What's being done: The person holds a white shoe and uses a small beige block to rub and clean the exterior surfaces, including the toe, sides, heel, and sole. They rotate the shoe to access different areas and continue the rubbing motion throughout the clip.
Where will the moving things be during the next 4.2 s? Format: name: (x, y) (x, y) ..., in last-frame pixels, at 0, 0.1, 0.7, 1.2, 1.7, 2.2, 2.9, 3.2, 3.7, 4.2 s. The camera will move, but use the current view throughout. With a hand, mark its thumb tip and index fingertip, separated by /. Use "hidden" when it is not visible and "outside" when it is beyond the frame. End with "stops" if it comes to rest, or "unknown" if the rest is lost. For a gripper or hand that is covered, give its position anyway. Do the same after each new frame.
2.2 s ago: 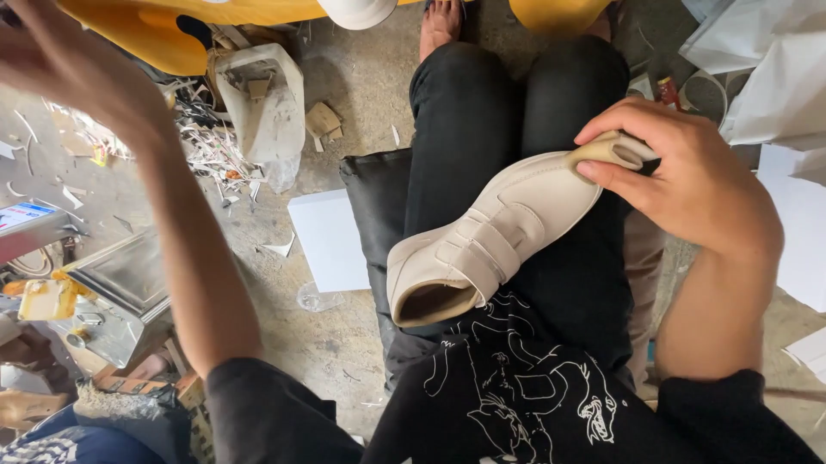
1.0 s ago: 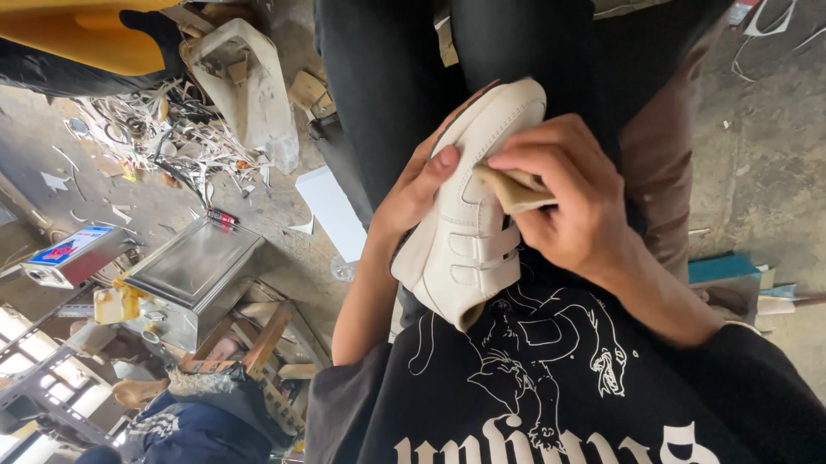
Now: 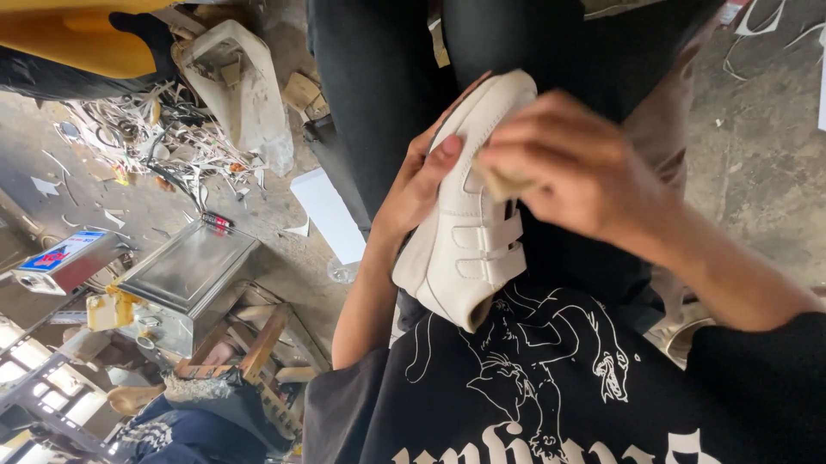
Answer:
folded beige rubbing pad: (501, 180) (536, 122) (511, 161) (525, 148) (506, 184) (555, 108) (514, 184) (538, 133) (538, 125) (633, 34)
left hand: (455, 131)/(485, 76) (454, 133)/(485, 77) (455, 131)/(486, 79) (463, 133)/(489, 76) (463, 130)/(488, 75) (468, 132)/(490, 74) (468, 132)/(490, 74) (463, 130)/(485, 72) (466, 131)/(490, 71) (438, 144)/(471, 88)
right hand: (521, 124)/(503, 130) (516, 125)/(499, 128) (499, 132)/(496, 129) (500, 138)/(498, 136) (501, 125)/(505, 124) (506, 140)/(504, 136) (516, 130)/(504, 134) (518, 129)/(512, 132) (504, 139)/(500, 129) (560, 70)/(570, 57)

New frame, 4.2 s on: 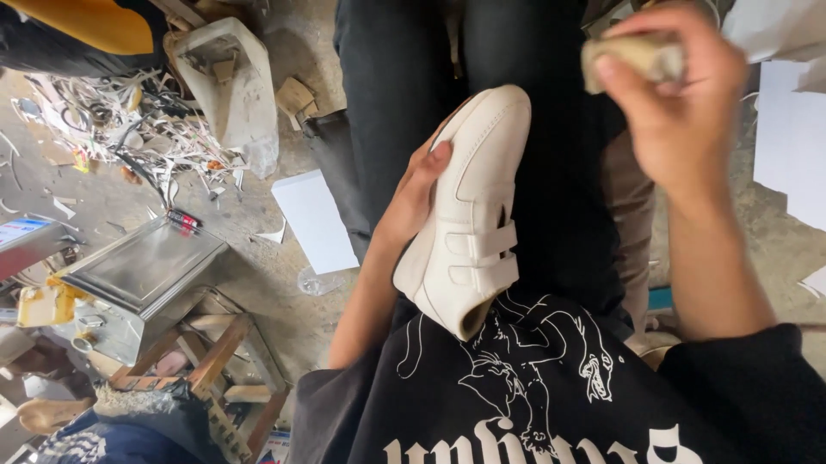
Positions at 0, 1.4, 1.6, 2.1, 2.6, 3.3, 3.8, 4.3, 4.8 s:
white shoe with velcro straps: (467, 213) (475, 216) (475, 220) (475, 225) (479, 222) (489, 229) (479, 225) (485, 215) (486, 216)
folded beige rubbing pad: (632, 61) (687, 44) (499, 205) (607, 49) (507, 175) (528, 136) (500, 183) (659, 43) (559, 116)
left hand: (453, 142)/(481, 98) (451, 161)/(497, 126) (454, 157)/(501, 128) (460, 169)/(504, 116) (450, 154)/(500, 98) (443, 157)/(512, 112) (463, 162)/(509, 110) (476, 187)/(510, 109) (490, 185)/(503, 113)
right hand: (567, 87)/(577, 76) (655, 54)/(697, 25) (496, 184)/(487, 173) (544, 84)/(564, 95) (502, 154)/(493, 140) (507, 148)/(486, 151) (498, 122)/(510, 121) (625, 20)/outside (517, 126)/(516, 119)

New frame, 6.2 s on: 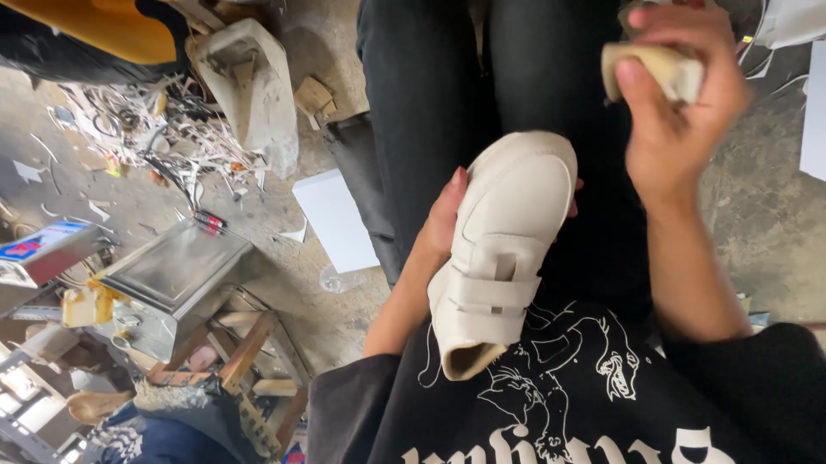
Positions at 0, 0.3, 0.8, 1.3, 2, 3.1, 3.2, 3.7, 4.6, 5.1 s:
white shoe with velcro straps: (499, 251) (505, 237) (514, 248) (533, 284) (509, 309) (514, 325) (507, 322) (512, 337) (500, 318) (477, 261)
folded beige rubbing pad: (653, 72) (590, 195) (650, 174) (589, 245) (604, 156) (604, 256) (598, 257) (620, 247) (698, 168) (644, 187)
left hand: (468, 173)/(508, 172) (478, 177)/(523, 157) (462, 202)/(518, 136) (492, 233)/(528, 160) (474, 257)/(506, 184) (462, 253)/(500, 220) (463, 254)/(504, 220) (462, 270)/(517, 224) (453, 291)/(521, 215) (429, 239)/(494, 175)
right hand: (612, 53)/(630, 45) (545, 189)/(563, 176) (622, 169)/(630, 161) (527, 254)/(542, 230) (554, 173)/(574, 168) (568, 270)/(567, 243) (572, 267)/(564, 243) (592, 256)/(588, 235) (684, 161)/(682, 143) (623, 188)/(624, 167)

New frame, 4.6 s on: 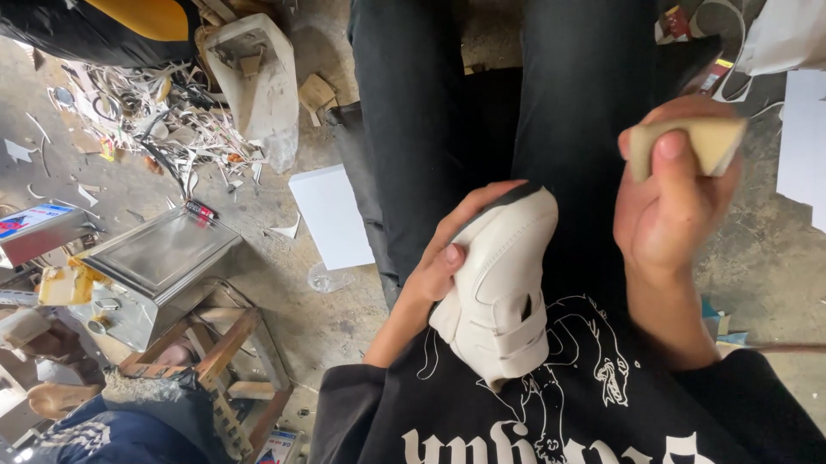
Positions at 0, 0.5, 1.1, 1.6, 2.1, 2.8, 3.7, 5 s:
white shoe with velcro straps: (497, 284) (475, 236) (489, 240) (499, 208) (498, 194) (499, 193) (504, 202) (506, 204)
folded beige rubbing pad: (687, 146) (636, 169) (621, 168) (550, 133) (539, 191) (538, 206) (540, 212) (600, 96)
left hand: (453, 251)/(519, 188) (431, 206)/(495, 156) (441, 168)/(488, 138) (482, 134)/(514, 111) (503, 150)/(512, 102) (499, 145)/(513, 103) (511, 201)/(512, 109) (468, 157)/(506, 108)
right hand: (674, 137)/(671, 125) (617, 169)/(618, 152) (603, 168)/(603, 156) (505, 147)/(519, 133) (522, 190)/(516, 169) (528, 205)/(520, 200) (536, 208)/(529, 188) (558, 105)/(572, 90)

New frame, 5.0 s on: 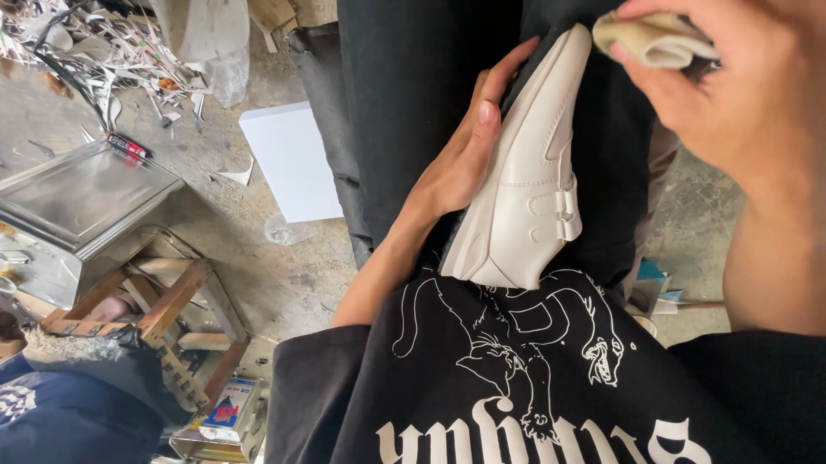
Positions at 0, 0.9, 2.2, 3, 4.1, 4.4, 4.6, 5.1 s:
white shoe with velcro straps: (521, 168) (523, 166) (537, 187) (523, 217) (530, 188) (528, 186) (523, 186) (529, 159)
folded beige rubbing pad: (653, 40) hidden (752, 93) (719, 158) (549, 216) (543, 202) (522, 238) (557, 237)
left hand: (489, 105)/(530, 44) (505, 117)/(530, 42) (534, 203)/(547, 83) (491, 201)/(551, 138) (520, 164)/(527, 85) (517, 166)/(524, 92) (521, 161)/(525, 88) (511, 186)/(489, 108)
right hand: (598, 47)/(618, 29) outside/(730, 29) (710, 80)/(740, 57) (692, 151)/(722, 122) (548, 192)/(530, 180) (543, 194)/(524, 204) (531, 211)/(521, 225) (552, 209)/(570, 194)

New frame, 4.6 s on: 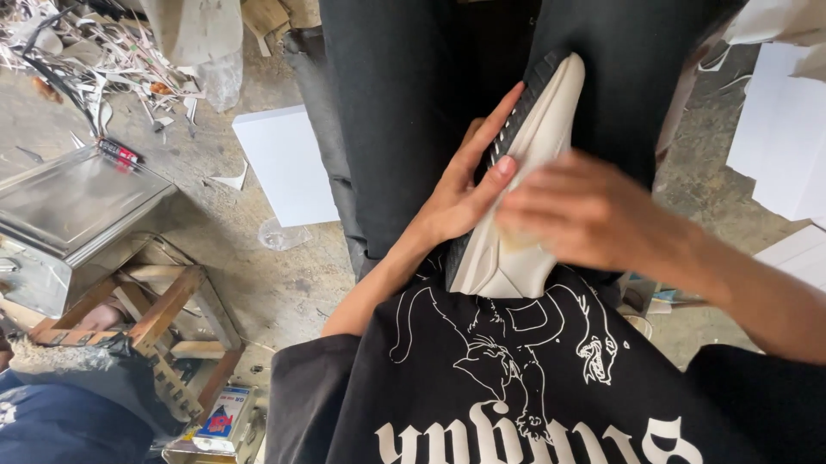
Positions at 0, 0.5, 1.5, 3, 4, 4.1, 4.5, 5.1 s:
white shoe with velcro straps: (516, 183) (522, 156) (469, 123) (499, 242) (373, 160) (378, 168) (367, 159) (399, 193)
folded beige rubbing pad: (516, 235) (551, 232) (500, 266) (558, 136) (565, 175) (509, 230) (649, 95) (649, 115)
left hand: (514, 158)/(516, 86) (505, 183)/(481, 106) (450, 192)/(357, 110) (488, 227)/(505, 141) (447, 196)/(414, 139) (447, 201)/(424, 146) (433, 194)/(410, 155) (442, 238)/(401, 165)
right hand: (525, 208)/(515, 221) (545, 205)/(563, 190) (483, 246)/(486, 222) (510, 121)/(533, 113) (517, 155)/(547, 152) (511, 228)/(524, 174) (589, 94)/(628, 91) (602, 97)/(637, 100)

